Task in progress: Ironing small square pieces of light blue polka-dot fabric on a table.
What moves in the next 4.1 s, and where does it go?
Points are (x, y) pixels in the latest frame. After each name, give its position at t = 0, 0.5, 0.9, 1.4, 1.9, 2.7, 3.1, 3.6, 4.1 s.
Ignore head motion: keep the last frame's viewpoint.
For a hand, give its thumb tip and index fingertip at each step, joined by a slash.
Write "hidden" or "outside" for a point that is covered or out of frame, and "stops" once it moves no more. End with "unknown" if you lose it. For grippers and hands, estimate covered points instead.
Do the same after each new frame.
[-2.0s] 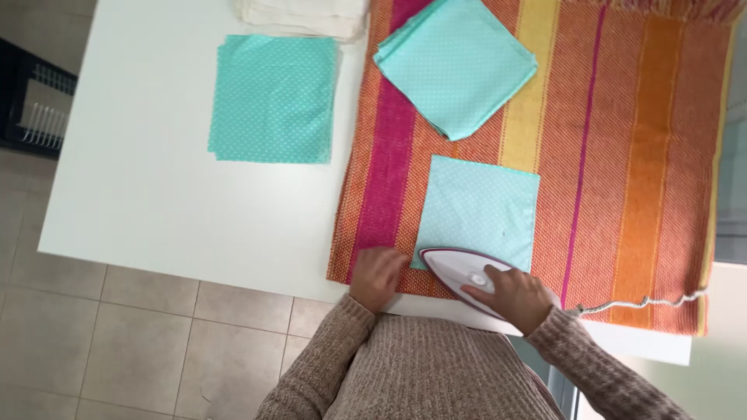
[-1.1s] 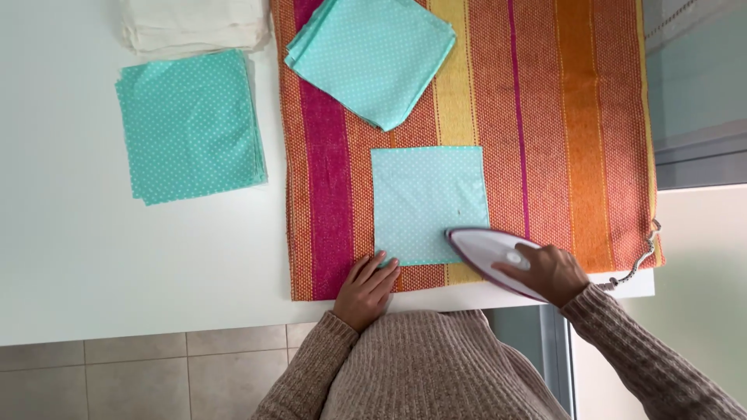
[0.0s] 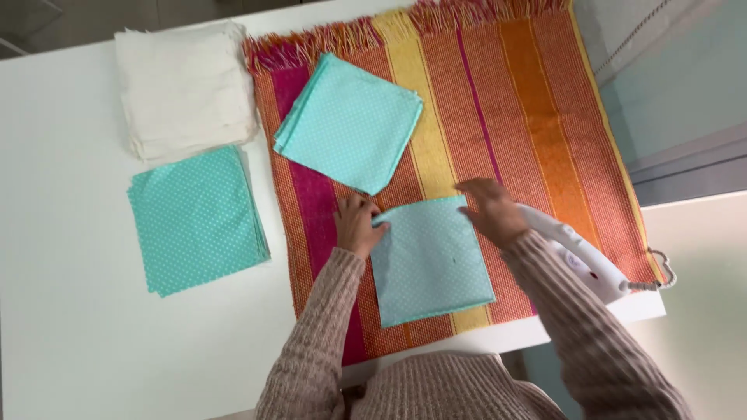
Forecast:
white and magenta iron: (568, 257) (568, 257) (568, 257) (568, 257) (568, 257) (568, 257) (568, 257) (565, 244) (487, 253)
light blue polka-dot fabric square: (430, 259) (419, 223) (353, 113) (343, 115) stops
light blue polka-dot fabric square: (198, 219) (198, 219) (198, 219) (198, 219) (203, 193) (396, 304) (415, 267) stops
left hand: (386, 225)/(376, 216) (369, 198)/(360, 195) (295, 116)/(280, 102) (240, 178)/(227, 176) (205, 189)/(203, 184) (351, 290)/(356, 272) (443, 203)/(454, 194) (392, 223)/(384, 195) (362, 226)/(354, 206)
right hand: (460, 210)/(457, 187) (454, 172)/(445, 161) (351, 53)/(352, 37) (318, 146)/(314, 130) (366, 229)/(364, 212) (447, 304)/(447, 296) (459, 293)/(476, 298) (559, 243)/(578, 216) (480, 268)/(488, 246)

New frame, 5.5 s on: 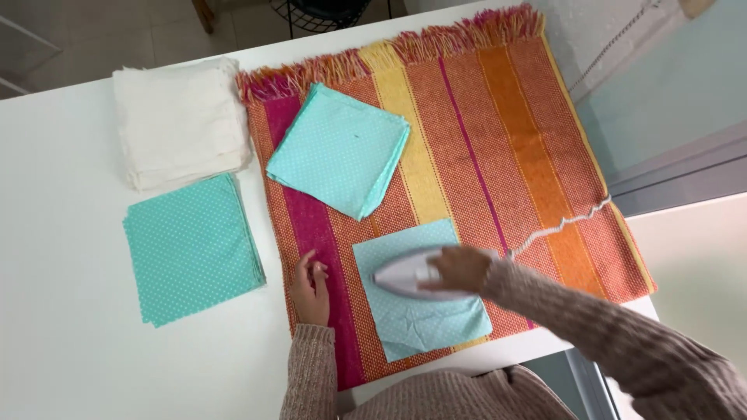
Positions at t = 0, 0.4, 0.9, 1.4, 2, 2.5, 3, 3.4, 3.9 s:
white and magenta iron: (432, 274) (463, 255) (465, 248) (412, 309) (419, 306) (421, 317) (456, 287) (478, 281) (467, 265)
left hand: (315, 266)/(314, 251) (314, 270)/(314, 254) (314, 268)/(314, 253) (308, 269)/(311, 256) (323, 291)/(322, 274) (313, 295)/(321, 272) stops
right hand: (423, 291)/(433, 263) (449, 258)/(466, 247) (445, 250)/(464, 239) (399, 335)/(419, 309) (402, 319)/(422, 299) (400, 333)/(424, 316) (439, 299)/(462, 288) (458, 281)/(481, 267) (446, 266)/(470, 256)

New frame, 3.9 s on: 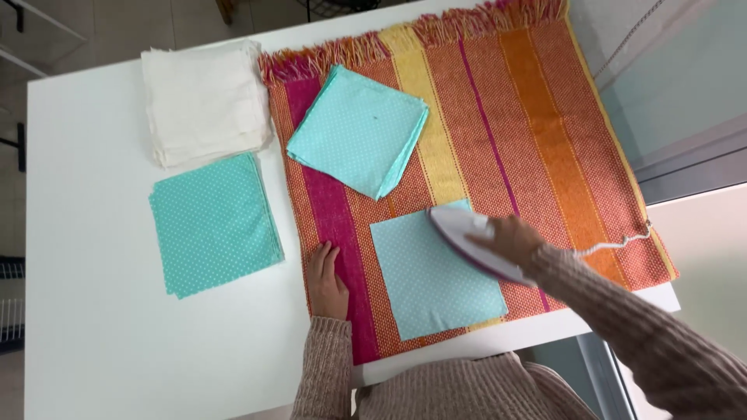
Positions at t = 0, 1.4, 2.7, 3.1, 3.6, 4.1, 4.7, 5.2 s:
white and magenta iron: (483, 243) (559, 186) (559, 186) (559, 186) (541, 187) (530, 198) (504, 190) (487, 189)
left hand: (328, 272)/(339, 247) (432, 227)/(419, 214) (458, 202)/(463, 200) (456, 199)/(467, 198) (455, 199)/(467, 195) (453, 199)/(464, 192) (434, 208)/(439, 207) (405, 216)/(410, 213)
right hand: (462, 241)/(487, 233) (478, 198)/(477, 183) (477, 199)/(475, 197) (505, 179)/(505, 173) (534, 182)/(545, 171) (529, 203)/(537, 190) (506, 197)/(513, 181) (487, 198)/(493, 182)

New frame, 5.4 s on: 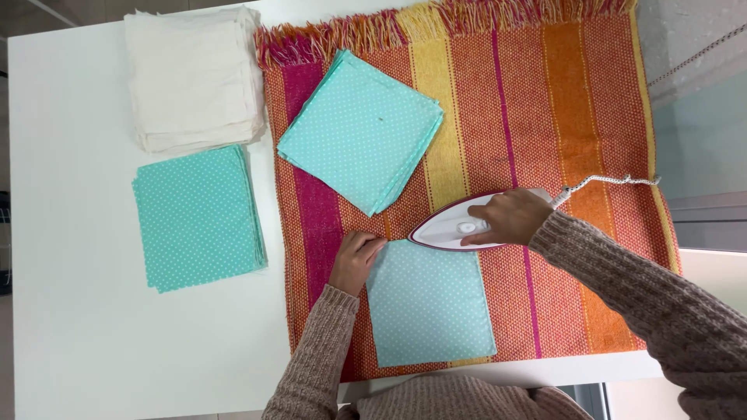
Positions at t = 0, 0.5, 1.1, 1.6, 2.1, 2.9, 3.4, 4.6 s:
white and magenta iron: (474, 223) (456, 223) (450, 224) (432, 228) (409, 230) (407, 229) (408, 228) (473, 225)
left hand: (380, 244)/(386, 240) (360, 250)/(365, 246) (357, 250)/(366, 246) (350, 251)/(358, 242) (308, 253)/(312, 236) (307, 259)/(310, 244) (305, 257)/(310, 243) (384, 285)/(371, 253)
right hand: (471, 242)/(482, 221) (448, 239)/(463, 220) (440, 240)/(455, 220) (420, 246)/(438, 226) (393, 248)/(410, 225) (390, 251)/(401, 229) (388, 254)/(400, 229) (454, 247)/(469, 222)

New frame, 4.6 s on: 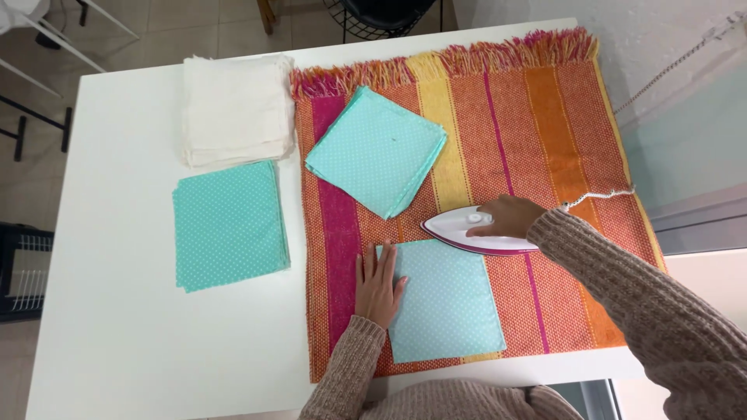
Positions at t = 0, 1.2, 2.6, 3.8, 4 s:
white and magenta iron: (483, 228) (429, 236) (561, 237) stops
left hand: (406, 277)/(395, 246) (355, 264)/(341, 242) (471, 349)/(474, 339) (516, 350)/(513, 349) (518, 349)/(512, 348)
right hand: (470, 236)/(481, 219) (415, 244)/(422, 225) (510, 317)/(506, 324) (525, 354)/(526, 347) (519, 351)/(521, 345)

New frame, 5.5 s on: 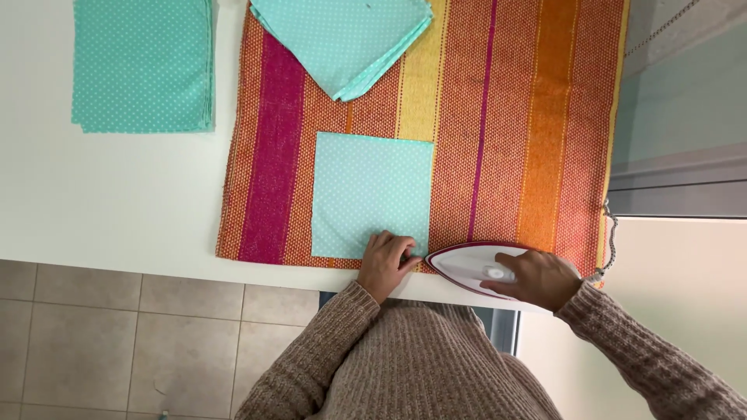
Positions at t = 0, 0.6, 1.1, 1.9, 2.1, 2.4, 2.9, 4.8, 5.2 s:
white and magenta iron: (500, 273) (489, 270) (468, 272) (435, 264) (431, 262) (421, 262) (393, 255) (378, 234) (377, 242)
left hand: (421, 256)/(413, 246) (398, 254)/(394, 242) (388, 253)/(389, 238) (325, 244)/(326, 231) (313, 240)/(314, 229) (306, 240)/(307, 225) (297, 236)/(293, 217) unknown
right hand: (487, 282)/(499, 265) (477, 283)/(489, 265) (454, 283)/(470, 269) (414, 278)/(432, 262) (411, 276)/(428, 260) (400, 275)/(419, 259) (369, 267)/(389, 250) (346, 257)/(367, 234) (344, 261)/(363, 235)

